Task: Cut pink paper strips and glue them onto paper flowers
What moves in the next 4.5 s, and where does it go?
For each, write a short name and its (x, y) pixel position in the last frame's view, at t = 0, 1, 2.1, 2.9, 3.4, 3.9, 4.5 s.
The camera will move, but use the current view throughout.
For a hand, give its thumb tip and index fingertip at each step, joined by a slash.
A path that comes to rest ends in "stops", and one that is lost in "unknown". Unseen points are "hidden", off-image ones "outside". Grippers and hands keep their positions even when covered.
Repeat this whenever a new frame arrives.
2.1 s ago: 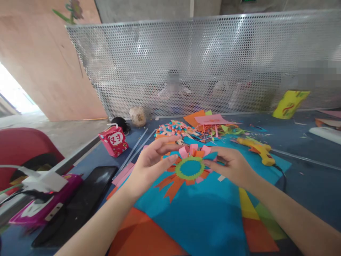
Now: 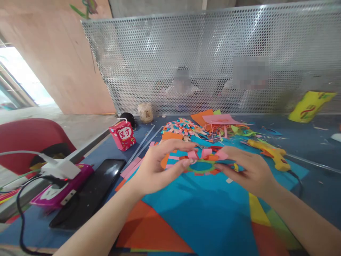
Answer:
paper flower rosette with pink and orange petals: (202, 163) (198, 169) (202, 154) (202, 156) (202, 156) (200, 157) (205, 178)
left hand: (189, 162)/(197, 148) (188, 153)/(191, 148) (193, 158)/(187, 149) (195, 161)/(191, 150) (194, 159)/(189, 153) (188, 150)/(190, 151) (189, 152)/(191, 147)
right hand: (217, 164)/(215, 162) (211, 164)/(211, 166) (219, 171)/(210, 168) (218, 173)/(209, 167) (218, 174)/(210, 168) (217, 170)/(209, 167) (214, 161)/(222, 171)

